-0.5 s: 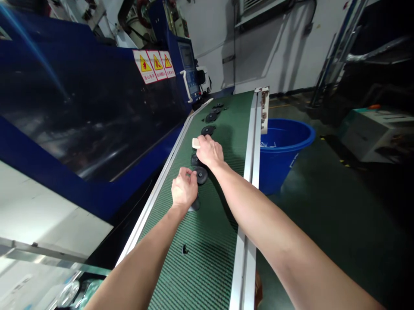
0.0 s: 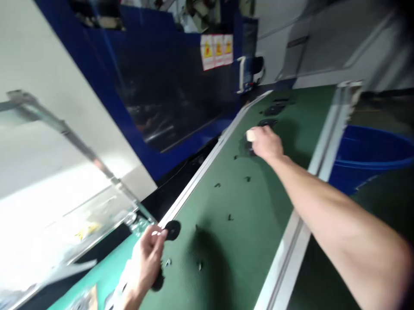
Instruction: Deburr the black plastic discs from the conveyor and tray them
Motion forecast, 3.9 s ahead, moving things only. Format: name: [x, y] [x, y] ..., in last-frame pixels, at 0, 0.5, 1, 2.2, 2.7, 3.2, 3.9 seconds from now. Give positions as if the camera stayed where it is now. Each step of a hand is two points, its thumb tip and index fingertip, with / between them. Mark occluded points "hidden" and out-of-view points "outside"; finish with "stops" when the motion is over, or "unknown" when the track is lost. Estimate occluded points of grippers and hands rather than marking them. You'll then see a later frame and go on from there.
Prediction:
black plastic disc: [172, 230] outside outside outside stops
black plastic disc: [251, 148] outside outside outside stops
cream deburring block: [250, 135] outside outside hidden hidden hidden hidden
left hand: [166, 229]/[163, 237] outside outside unknown
right hand: [257, 133]/[252, 130] outside outside unknown

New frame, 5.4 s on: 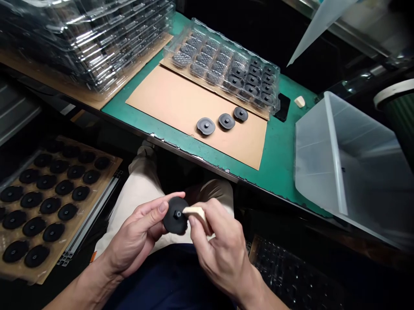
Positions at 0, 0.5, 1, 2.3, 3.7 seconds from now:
black plastic disc: [177, 215] [174, 210] [172, 202] [174, 232] [177, 230]
cream deburring block: [197, 216] [191, 223] [190, 216] [178, 225] [179, 218]
left hand: [166, 203]/[180, 197] [168, 201]/[179, 192] [167, 204]/[172, 185] [171, 210]/[186, 217] [168, 223]/[178, 201]
right hand: [197, 220]/[190, 221] [194, 221]/[185, 219] [188, 215]/[182, 219] [184, 228]/[173, 222] [191, 218]/[177, 209]

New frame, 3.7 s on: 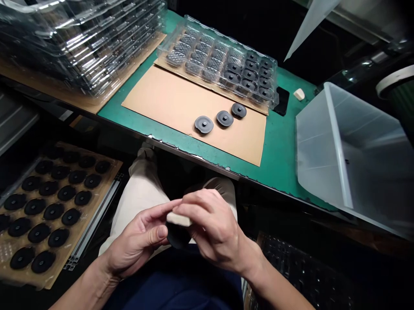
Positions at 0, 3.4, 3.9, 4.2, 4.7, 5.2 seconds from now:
black plastic disc: [179, 232] outside outside [1, 253] stops
black plastic disc: [204, 125] [204, 125] [204, 125] [204, 125] [204, 125] [195, 150]
cream deburring block: [179, 220] hidden hidden hidden [200, 224] [198, 228]
left hand: [169, 225]/[179, 202] outside [0, 249]/outside [15, 236]/[6, 236] [184, 138]/[186, 130] [213, 153]/[208, 143]

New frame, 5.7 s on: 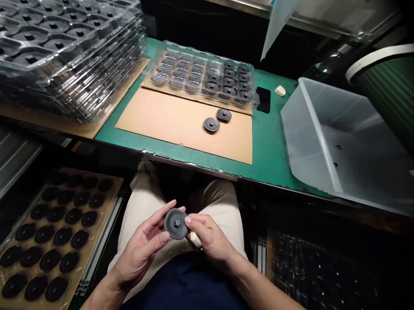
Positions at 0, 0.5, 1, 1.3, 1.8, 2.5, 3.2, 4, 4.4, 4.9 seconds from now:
black plastic disc: [177, 224] [167, 215] [171, 222] [169, 218] [172, 224] [168, 227] [168, 230] [164, 215] [166, 231] [164, 210]
cream deburring block: [195, 239] [197, 214] [193, 218] [191, 212] [187, 211] [184, 219] [174, 219] [182, 209] [176, 219] [178, 221]
left hand: [169, 227]/[175, 203] [166, 223]/[164, 195] [169, 229]/[167, 199] [163, 221]/[165, 197] [161, 217]/[167, 199] [159, 211]/[172, 203] [161, 213]/[174, 203] [157, 216]/[162, 197] [160, 217]/[172, 210] [162, 220]/[157, 194]
right hand: [185, 216]/[189, 235] [194, 214]/[196, 193] [193, 221]/[190, 227] [191, 217]/[188, 222] [189, 216]/[184, 219] [185, 222]/[181, 226] [181, 218]/[173, 215] [177, 215]/[177, 220] [179, 220]/[172, 220] [175, 216]/[183, 227]

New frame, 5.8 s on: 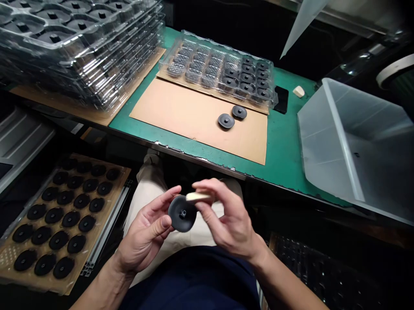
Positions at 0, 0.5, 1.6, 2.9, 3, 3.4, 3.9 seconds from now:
black plastic disc: [182, 213] [186, 212] [180, 212] [185, 219] [185, 219] [185, 220] [158, 221]
cream deburring block: [199, 197] [197, 228] [197, 235] [206, 236] [207, 236] [206, 238] [204, 224]
left hand: [171, 215]/[175, 190] [186, 203]/[189, 193] [195, 207]/[180, 184] [174, 213]/[180, 202] [174, 213]/[180, 202] [177, 213]/[180, 204] [141, 240]/[152, 229]
right hand: [202, 204]/[195, 194] [195, 210]/[197, 231] [196, 209]/[194, 233] [197, 208]/[199, 232] [197, 208]/[199, 232] [197, 210]/[199, 233] [198, 201]/[191, 210]

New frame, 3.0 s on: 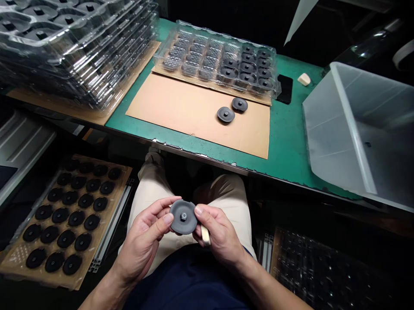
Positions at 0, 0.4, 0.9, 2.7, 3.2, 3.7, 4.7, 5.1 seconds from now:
black plastic disc: [184, 217] [184, 218] [155, 220] outside outside hidden hidden hidden
black plastic disc: [225, 115] [225, 115] [225, 115] [225, 115] [225, 115] [225, 115] [204, 197] [193, 203]
cream deburring block: [206, 234] [205, 236] [204, 221] hidden hidden [264, 148] [224, 201] [204, 227]
left hand: [172, 212]/[179, 200] [175, 211]/[179, 202] [139, 239]/[148, 228] outside outside [188, 10]/[189, 11] [209, 194]/[214, 188] [199, 214]/[193, 186]
right hand: [195, 205]/[199, 229] [195, 207]/[199, 231] [197, 198]/[191, 208] unknown

